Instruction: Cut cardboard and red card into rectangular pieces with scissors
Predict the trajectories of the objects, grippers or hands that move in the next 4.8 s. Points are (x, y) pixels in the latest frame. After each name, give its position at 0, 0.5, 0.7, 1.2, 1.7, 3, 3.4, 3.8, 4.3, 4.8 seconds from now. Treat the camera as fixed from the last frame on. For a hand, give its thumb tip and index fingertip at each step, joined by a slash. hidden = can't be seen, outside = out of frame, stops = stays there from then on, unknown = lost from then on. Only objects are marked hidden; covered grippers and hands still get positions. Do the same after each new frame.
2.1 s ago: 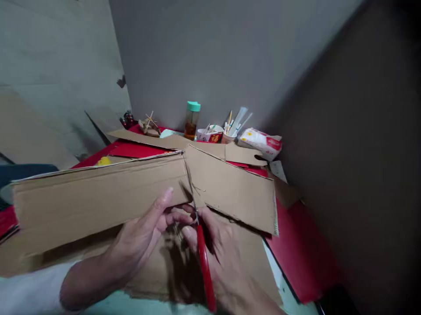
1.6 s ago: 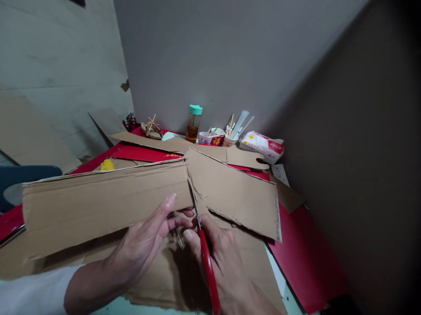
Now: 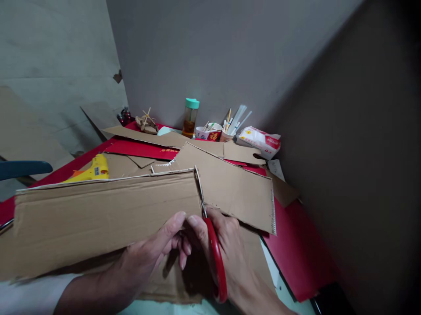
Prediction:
red-handled scissors: (210, 236) (212, 233) (213, 232) (214, 227) (227, 218) (224, 214) (212, 228) (201, 235) (205, 237) (204, 238)
long rectangular cardboard strip: (107, 222) (114, 225) (116, 224) (120, 216) (131, 197) hidden (139, 167) stops
left hand: (188, 211)/(192, 248) (196, 219)/(199, 252) (195, 221)/(197, 255) (197, 223)/(198, 256) (191, 225)/(189, 246) unknown
right hand: (187, 217)/(196, 232) (192, 218)/(199, 228) (194, 215)/(199, 232) (195, 207)/(196, 226) (211, 192)/(207, 215) (204, 208)/(207, 210) (191, 230)/(195, 229) (184, 242)/(193, 232) (185, 240)/(196, 228) (188, 231)/(192, 226)

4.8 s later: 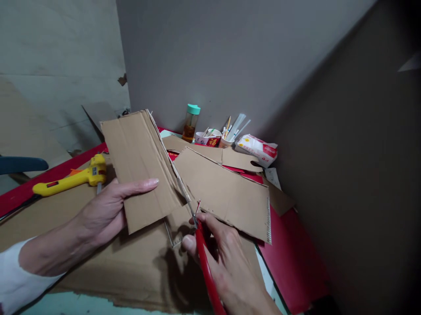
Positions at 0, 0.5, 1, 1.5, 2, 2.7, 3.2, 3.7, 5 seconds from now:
long rectangular cardboard strip: (140, 167) (143, 171) (141, 170) (137, 169) (139, 171) (144, 180) (150, 186) (158, 196) (154, 185)
left hand: (166, 188)/(163, 170) (165, 189)/(166, 172) (166, 184)/(163, 170) (162, 184)/(159, 175) (163, 189)/(157, 172) (166, 199)/(161, 178) (170, 204)/(166, 182) (170, 215)/(168, 193) (169, 197)/(165, 177)
right hand: (183, 234)/(187, 230) (186, 231)/(187, 232) (186, 230)/(186, 236) (184, 231)/(190, 246) (182, 236)/(191, 248) (180, 240)/(188, 249) (179, 240)/(181, 238) (180, 229)/(200, 248) (177, 244)/(190, 247)

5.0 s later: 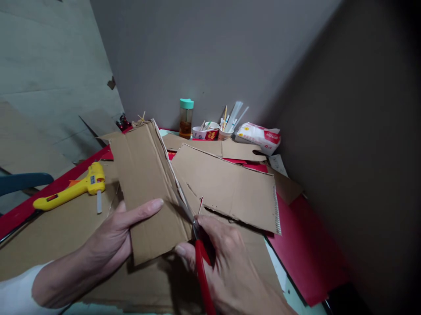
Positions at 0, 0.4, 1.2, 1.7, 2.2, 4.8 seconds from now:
long rectangular cardboard strip: (150, 188) (150, 190) (148, 196) (151, 200) (154, 213) (155, 227)
left hand: (166, 199)/(162, 178) (166, 205)/(156, 182) (171, 211)/(156, 182) (174, 218)/(158, 185) (154, 190)/(156, 177) (156, 199)/(143, 191)
right hand: (178, 246)/(194, 248) (182, 245)/(199, 253) (181, 240)/(204, 259) (181, 238)/(202, 256) (180, 237)/(203, 259) (191, 269)/(181, 247)

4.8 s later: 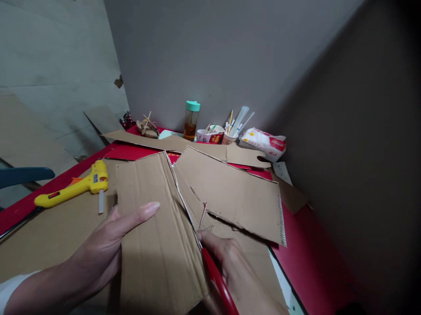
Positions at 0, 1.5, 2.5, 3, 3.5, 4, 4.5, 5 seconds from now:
red-handled scissors: (207, 258) (221, 254) (210, 262) (209, 258) (208, 255) (208, 252) (211, 251) (212, 259)
long rectangular cardboard strip: (158, 232) (160, 233) (156, 240) (157, 235) (157, 231) (166, 240) (175, 254) (159, 241)
left hand: (161, 203)/(146, 193) (169, 203)/(159, 183) (172, 217)/(159, 191) unknown
right hand: (194, 279)/(183, 255) (199, 271)/(189, 255) (177, 269)/(184, 236) (185, 246)/(197, 267) unknown

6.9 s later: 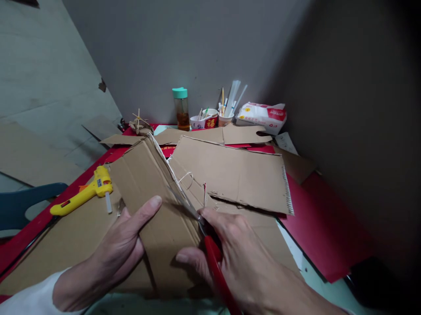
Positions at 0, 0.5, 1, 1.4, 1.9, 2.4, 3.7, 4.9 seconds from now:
red-handled scissors: (210, 244) (210, 242) (211, 239) (205, 232) (202, 229) (209, 227) (206, 225) (204, 225)
long rectangular cardboard strip: hidden hidden (165, 219) (164, 222) (166, 227) (169, 233) (177, 244) (182, 260)
right hand: (177, 255)/(195, 244) (187, 233)/(209, 251) (184, 228)/(197, 242) (174, 222)/(197, 240) (172, 218)/(200, 239) (178, 223)/(208, 243) (177, 221)/(207, 239) (173, 221)/(203, 231)

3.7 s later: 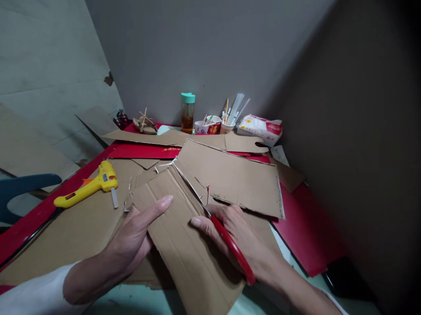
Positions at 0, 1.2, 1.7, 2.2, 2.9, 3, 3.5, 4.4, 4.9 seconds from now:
red-handled scissors: (215, 223) (214, 223) (214, 219) (216, 222) (261, 242) (261, 240) (212, 220) (225, 207) (212, 232)
long rectangular cardboard strip: (185, 240) (191, 254) (191, 259) (194, 278) (137, 300) (133, 295) (118, 306) (121, 195) (109, 197)
left hand: (179, 198)/(174, 180) (181, 205)/(182, 186) (182, 211)/(185, 191) (187, 215)/(193, 204) (170, 222)/(176, 195) (168, 220)/(177, 191) (176, 243)/(197, 210) (182, 194)/(191, 210) (177, 193)/(184, 211)
right hand: (190, 218)/(214, 236) (186, 218)/(211, 229) (184, 217)/(210, 225) (186, 216)/(210, 224) (240, 240)/(236, 229) (239, 246)/(236, 224) (190, 239)/(198, 219) (202, 206)/(208, 197) (183, 235)/(190, 222)

